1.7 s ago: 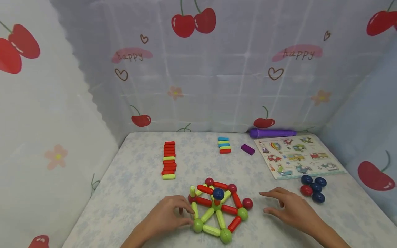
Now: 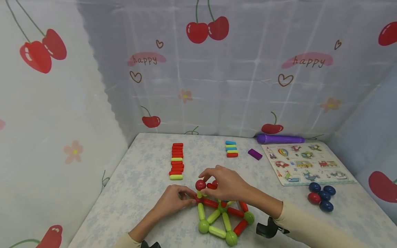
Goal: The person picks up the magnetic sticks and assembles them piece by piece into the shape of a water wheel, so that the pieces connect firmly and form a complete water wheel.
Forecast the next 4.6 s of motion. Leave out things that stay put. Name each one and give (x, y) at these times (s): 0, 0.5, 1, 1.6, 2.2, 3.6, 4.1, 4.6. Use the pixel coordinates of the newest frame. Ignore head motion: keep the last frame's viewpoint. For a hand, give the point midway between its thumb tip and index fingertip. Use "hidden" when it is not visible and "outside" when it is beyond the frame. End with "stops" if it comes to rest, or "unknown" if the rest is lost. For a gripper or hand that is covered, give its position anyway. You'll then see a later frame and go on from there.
lime green magnetic stick: (176, 177) hidden hidden (177, 177) (177, 183) (219, 202) stops
left hand: (198, 199) (201, 186) (202, 184) (178, 180) (176, 184) (219, 207) (180, 174) (179, 178)
right hand: (204, 186) (215, 193) (216, 192) (228, 196) (230, 193) stops

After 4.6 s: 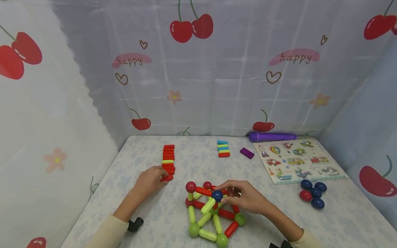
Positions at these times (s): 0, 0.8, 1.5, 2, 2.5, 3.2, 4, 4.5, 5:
red magnetic stick: (167, 178) (192, 218) (196, 223) stops
dark blue magnetic ball: (321, 187) (321, 187) (321, 187) (321, 187) (320, 185) (228, 190) (194, 214) (196, 216) (197, 217)
left hand: (169, 181) (194, 218) (198, 225) (198, 224) (198, 224) (191, 211) (196, 214) (198, 216) (193, 208)
right hand: (220, 194) (220, 194) (240, 187) (318, 183) (321, 185) (234, 189) (200, 212) stops

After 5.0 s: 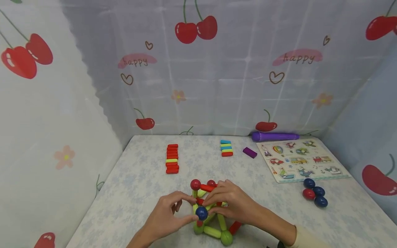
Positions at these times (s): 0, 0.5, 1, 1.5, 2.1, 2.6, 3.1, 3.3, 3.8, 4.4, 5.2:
red magnetic stick: (172, 171) (173, 171) (173, 174) (190, 171) (218, 186) (232, 187) (231, 193) stops
red magnetic stick: (227, 154) (227, 154) (227, 154) (227, 154) (227, 154) (227, 154) (227, 154) (227, 154) (227, 154) (226, 154) (244, 172)
left hand: (198, 205) (175, 174) (174, 176) (191, 175) (218, 189) (203, 188) (199, 187) (199, 186) (199, 187) (196, 187) (196, 186)
right hand: (208, 210) (213, 207) (221, 200) (225, 194) (224, 187) (237, 189) (236, 194) (236, 192) (239, 178) (229, 155) (245, 175)

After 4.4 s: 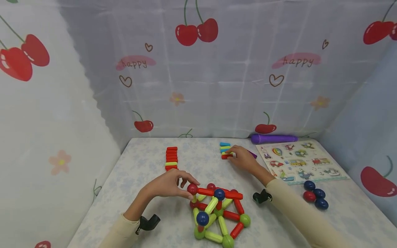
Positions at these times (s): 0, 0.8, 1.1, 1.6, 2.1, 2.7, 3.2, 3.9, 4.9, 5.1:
red magnetic stick: (226, 156) (245, 175) (250, 201) (246, 210) (247, 212) stops
red magnetic ball: (309, 196) (309, 196) (309, 196) (309, 196) (309, 196) (308, 196) (303, 196) (252, 199) (249, 204) (250, 203)
right hand: (229, 157) (246, 178) (251, 200) (248, 211) (250, 212) (310, 194) (303, 197) (254, 199) (245, 202) (246, 202)

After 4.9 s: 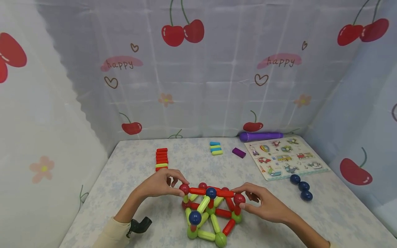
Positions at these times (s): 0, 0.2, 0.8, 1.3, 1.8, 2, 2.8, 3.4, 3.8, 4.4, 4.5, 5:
lime green magnetic stick: (217, 153) (217, 153) (217, 153) (216, 153) (216, 154) (219, 156) (235, 168) (222, 206) stops
right hand: (236, 198) (237, 198) (236, 180) (224, 156) (219, 155) (221, 157) (238, 173) (223, 208) (221, 207) (224, 177) (226, 165) (220, 153)

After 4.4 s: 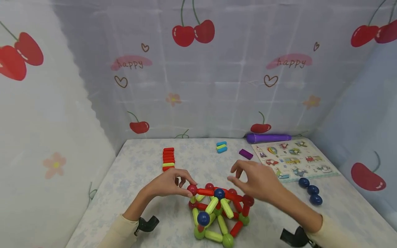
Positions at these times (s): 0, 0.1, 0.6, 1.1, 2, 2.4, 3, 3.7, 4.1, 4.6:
light blue magnetic stick: (222, 150) (222, 150) (221, 151) (222, 151) (240, 157) (244, 205) (230, 233) stops
right hand: (232, 178) (233, 166) (226, 154) (223, 152) (241, 160) (246, 203) (232, 234) (274, 200) (319, 196) (314, 202)

